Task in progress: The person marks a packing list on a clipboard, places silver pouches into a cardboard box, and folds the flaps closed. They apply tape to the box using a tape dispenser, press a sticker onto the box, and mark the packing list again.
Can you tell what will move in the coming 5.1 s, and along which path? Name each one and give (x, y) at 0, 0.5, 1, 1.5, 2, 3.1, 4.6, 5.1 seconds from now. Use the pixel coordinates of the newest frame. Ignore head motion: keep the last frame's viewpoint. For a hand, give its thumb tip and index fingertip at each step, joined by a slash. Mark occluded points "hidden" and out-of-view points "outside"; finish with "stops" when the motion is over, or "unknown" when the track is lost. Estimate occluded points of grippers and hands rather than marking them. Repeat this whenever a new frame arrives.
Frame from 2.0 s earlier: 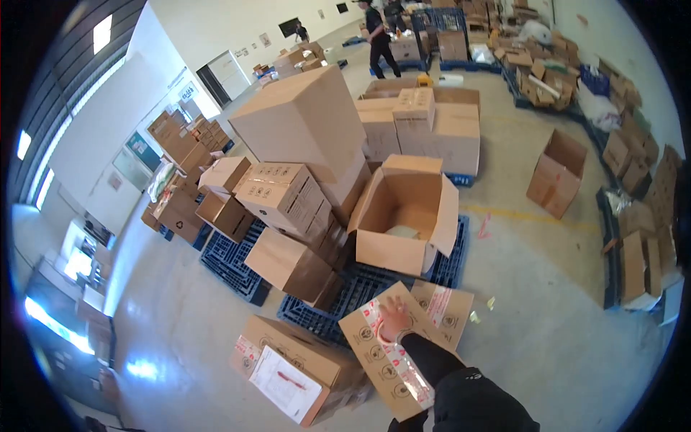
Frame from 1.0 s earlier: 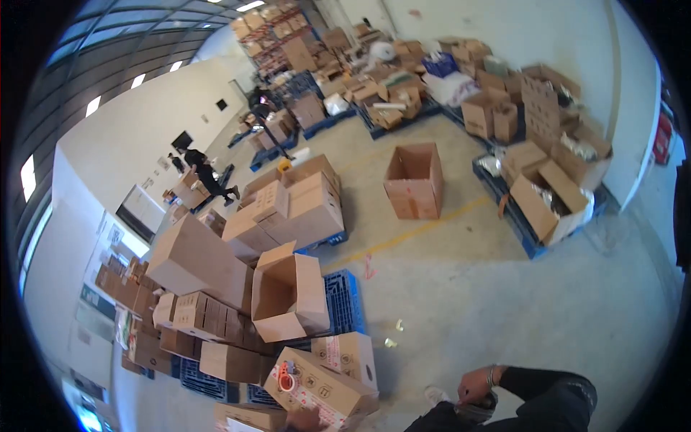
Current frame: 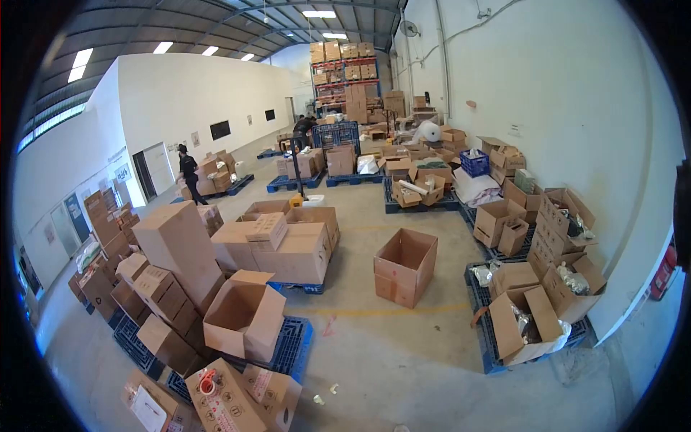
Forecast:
red and white attention sticker: hidden hidden hidden (352, 235) (322, 218) (350, 240) (322, 252) (319, 243)

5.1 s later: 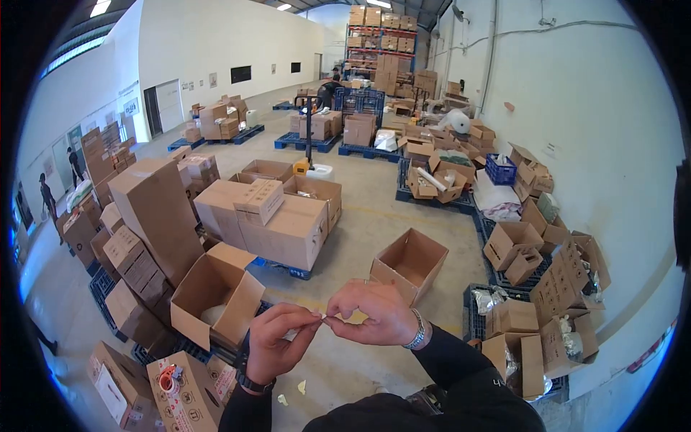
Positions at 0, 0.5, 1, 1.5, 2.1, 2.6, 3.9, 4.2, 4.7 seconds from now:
red and white attention sticker: (313, 319) (377, 297) (403, 280) (400, 278) (387, 281) (381, 284) (380, 290) (395, 297) (411, 307)
yellow sticker backing paper: (313, 319) (377, 297) (402, 280) (400, 277) (388, 279) (382, 282) (380, 288) (396, 296) (411, 306)
left hand: (316, 325)/(315, 316) (374, 313)/(385, 302) (407, 301)/(422, 288) (418, 305)/(435, 290) (411, 308)/(428, 293) (405, 313)/(423, 296) (400, 318)/(417, 301) (402, 316)/(412, 301) (400, 326)/(408, 311)
right hand: (332, 321)/(347, 316) (399, 304)/(423, 296) (428, 295)/(443, 285) (441, 288)/(440, 291) (426, 292)/(427, 299) (423, 294)/(420, 301) (420, 298)/(417, 306) (420, 294)/(434, 279) (417, 309)/(445, 297)

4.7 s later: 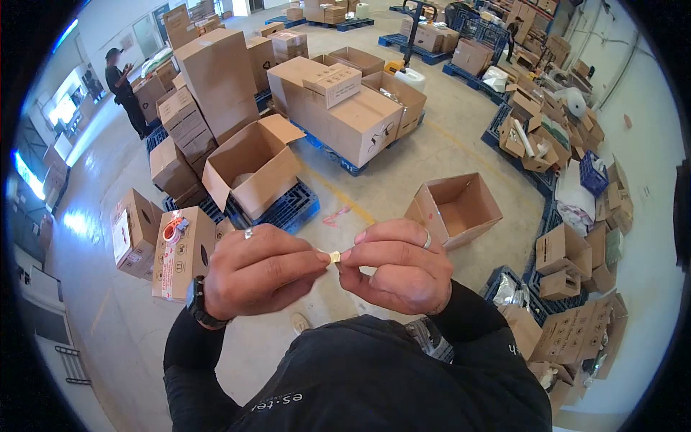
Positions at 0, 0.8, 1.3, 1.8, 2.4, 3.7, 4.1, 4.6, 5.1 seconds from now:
orange tape dispenser: (174, 229) (174, 229) (174, 229) (174, 231) (173, 264) (183, 265) stops
red and white attention sticker: (333, 257) (230, 298) (181, 225) (166, 203) (178, 258) (171, 253) stops
yellow sticker backing paper: (333, 257) (235, 304) (152, 321) (161, 296) (172, 271) (164, 277) (164, 236) (311, 200) (471, 170)
left hand: (313, 272)/(320, 260) (223, 281)/(225, 276) (143, 307)/(147, 306) (178, 240)/(176, 233) (175, 267)/(172, 264) (157, 260)/(158, 262) (153, 234)/(168, 228) (216, 295)/(222, 296) (252, 287)/(250, 285)
right hand: (344, 265)/(378, 277) (238, 264)/(225, 259) (192, 215)/(195, 213) (174, 197)/(176, 197) (182, 246)/(185, 247) (176, 225)/(180, 214) (161, 235)/(161, 215) (309, 260)/(313, 277) (465, 175)/(478, 170)

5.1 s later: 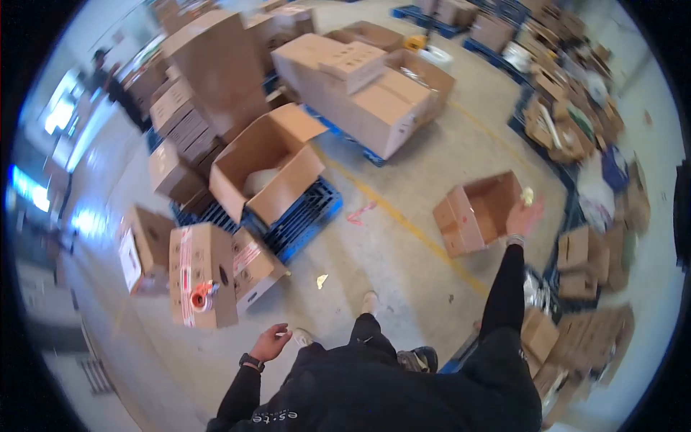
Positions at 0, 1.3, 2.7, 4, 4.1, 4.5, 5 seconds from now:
clipboard with packing list: (130, 260) (130, 260) (124, 281) (212, 367) (221, 351) (314, 257) (337, 159)
red pen: (132, 260) (132, 260) (135, 276) (256, 399) (265, 388) (345, 296) (377, 158)
left hand: (289, 332)/(284, 325) (204, 413)/(210, 413) (113, 335)/(117, 333) (195, 362)/(207, 361) (206, 349)/(218, 346) (231, 258)/(230, 264) (241, 234)/(243, 240)
right hand: (521, 202)/(534, 197) (152, 299)/(157, 294) (135, 277)/(137, 276) (254, 388)/(252, 384) (261, 375)/(261, 372) (346, 283)/(352, 289) (370, 157)/(375, 166)

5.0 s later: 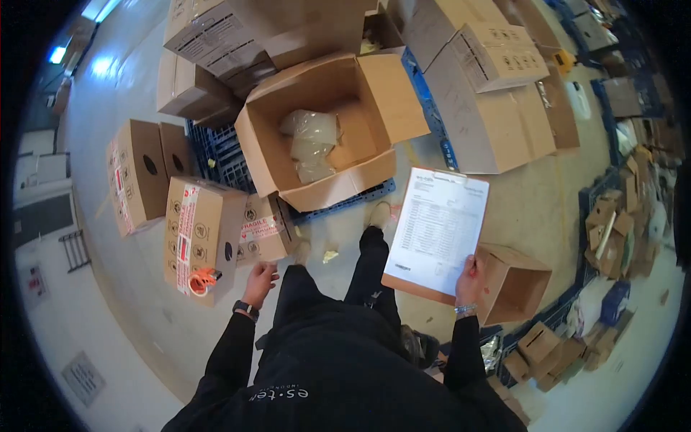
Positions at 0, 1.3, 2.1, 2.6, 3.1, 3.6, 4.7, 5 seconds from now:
clipboard with packing list: (437, 234) (307, 210) (143, 314) (134, 337) (140, 352) (169, 352) (180, 373) (183, 371)
red pen: (477, 271) (619, 319) outside outside outside outside outside outside
left hand: (274, 264)/(275, 268) (240, 200)/(271, 164) (181, 246)/(205, 203) (177, 257)/(203, 211) (180, 266)/(207, 226) (186, 273)/(210, 225) (185, 291)/(209, 236) (186, 291)/(208, 239)
right hand: (471, 257)/(468, 263) (559, 199)/(543, 161) (378, 251)/(392, 253) (382, 236)/(395, 263) (375, 256)/(403, 286) (368, 286)/(406, 312) (380, 299)/(407, 318) (434, 296)/(436, 318)

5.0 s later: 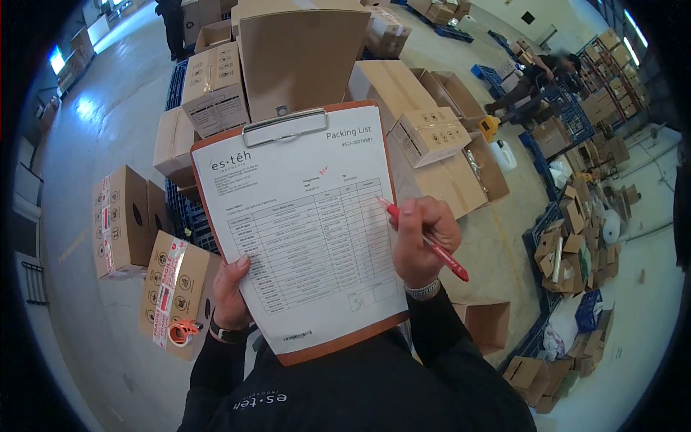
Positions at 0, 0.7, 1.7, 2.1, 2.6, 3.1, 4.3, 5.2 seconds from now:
clipboard with packing list: (303, 230) (306, 230) (315, 236) (343, 242) (360, 239) (386, 219) (415, 216) (368, 235)
red pen: (424, 240) (425, 237) (420, 262) (437, 265) (452, 261) (475, 239) (493, 221) (475, 234)
left hand: (241, 260)/(258, 232) (244, 262)/(262, 232) (254, 250)/(276, 232) (304, 235)/(326, 234) (307, 233)/(328, 233) (335, 233)/(348, 216) (381, 244)/(380, 219) (336, 243)/(355, 226)
right hand: (403, 204)/(407, 221) (401, 198)/(407, 219) (416, 244)/(406, 227) (445, 238)/(426, 242) (461, 235)/(436, 241) (460, 213)/(463, 223) (474, 199)/(482, 211) (471, 203)/(467, 223)

